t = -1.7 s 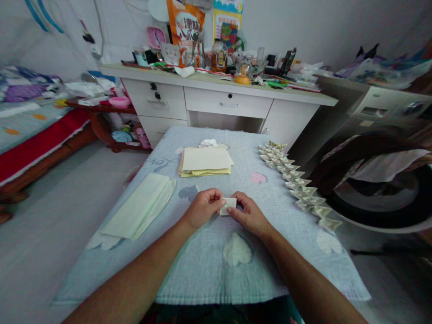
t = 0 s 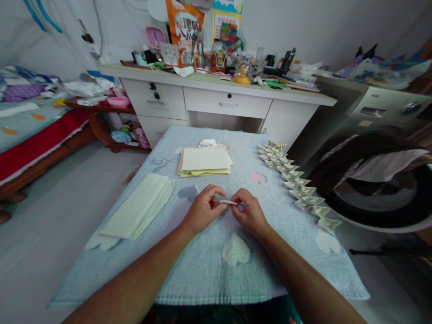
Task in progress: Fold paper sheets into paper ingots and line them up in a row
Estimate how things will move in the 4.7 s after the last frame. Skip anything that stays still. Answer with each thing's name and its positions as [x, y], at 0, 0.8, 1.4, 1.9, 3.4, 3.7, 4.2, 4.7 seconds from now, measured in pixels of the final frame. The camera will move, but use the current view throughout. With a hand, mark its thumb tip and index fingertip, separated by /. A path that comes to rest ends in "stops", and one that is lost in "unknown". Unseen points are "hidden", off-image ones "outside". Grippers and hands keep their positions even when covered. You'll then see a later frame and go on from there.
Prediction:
small cream folded paper: [227, 202] [227, 214] [227, 213] [227, 212] [225, 208] stops
left hand: [224, 206]/[224, 200] [223, 216]/[224, 217] [226, 214]/[227, 217] [225, 214]/[225, 216] [220, 209]/[217, 213] [220, 209]/[216, 212] [219, 210]/[217, 210] [220, 210]/[220, 208]
right hand: [234, 206]/[232, 207] [233, 215]/[228, 216] [231, 214]/[228, 215] [230, 213]/[228, 213] [231, 208]/[233, 210] [231, 208]/[233, 210] [231, 207]/[234, 208] [231, 208]/[232, 206]

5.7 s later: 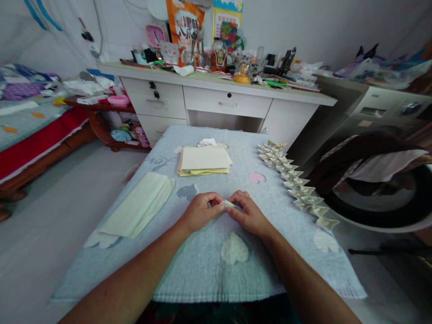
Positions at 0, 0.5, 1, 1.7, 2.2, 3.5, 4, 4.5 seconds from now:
right hand: [227, 208]/[229, 209] [226, 209]/[229, 213] [229, 204]/[233, 213] [227, 208]/[231, 212] [225, 210]/[230, 215] [229, 203]/[232, 208] [227, 206]/[232, 215] [233, 198]/[237, 210]

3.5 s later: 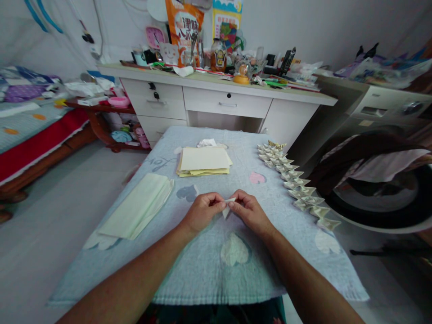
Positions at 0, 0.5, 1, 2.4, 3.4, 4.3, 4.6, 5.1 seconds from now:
small cream folded paper: [227, 207] [228, 205] [228, 208] [233, 200] [231, 200] [227, 203] stops
left hand: [227, 204]/[222, 209] [227, 204]/[223, 209] [228, 204]/[224, 210] [230, 212]/[228, 199] [229, 209]/[227, 198] [229, 206]/[227, 194] [223, 201]/[223, 193] [229, 207]/[224, 191]

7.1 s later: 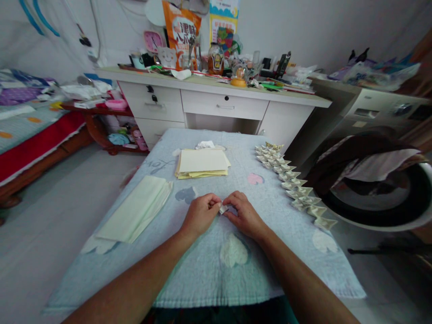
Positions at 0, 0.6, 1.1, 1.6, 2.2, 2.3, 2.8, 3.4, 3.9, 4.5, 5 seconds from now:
left hand: [220, 205]/[222, 206] [218, 215]/[222, 213] [219, 214]/[223, 214] [220, 213]/[222, 216] [219, 214]/[221, 215] [219, 214]/[220, 215] [218, 212]/[220, 217] [218, 211]/[220, 216] [218, 211]/[219, 215] [210, 213]/[217, 213] [216, 210]/[217, 214]

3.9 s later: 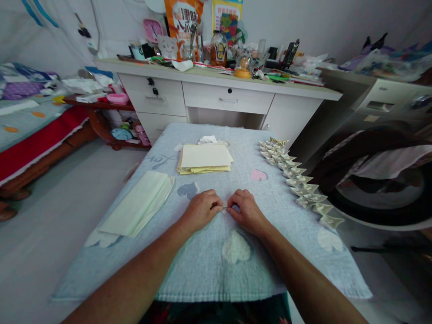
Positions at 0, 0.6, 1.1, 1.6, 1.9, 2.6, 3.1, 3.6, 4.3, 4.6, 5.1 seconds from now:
left hand: [221, 207]/[222, 211] [213, 209]/[220, 209] [218, 206]/[219, 210] [218, 205]/[218, 209] [217, 205]/[218, 209] [221, 202]/[219, 204] [221, 205]/[219, 205] [220, 204]/[218, 205] [221, 204]/[219, 204] [222, 205]/[220, 204] [226, 206]/[225, 203]

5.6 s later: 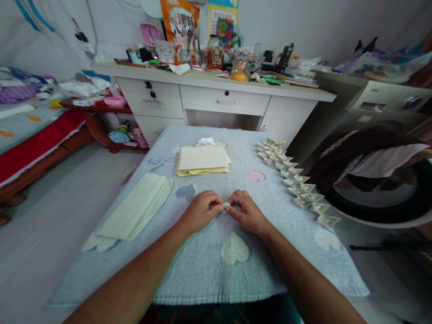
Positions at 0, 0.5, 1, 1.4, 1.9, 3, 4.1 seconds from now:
left hand: [224, 206]/[222, 211] [225, 208]/[224, 209] [224, 207]/[223, 211] [224, 207]/[222, 212] [226, 208]/[225, 208] [228, 206]/[227, 201] [223, 203]/[224, 203]

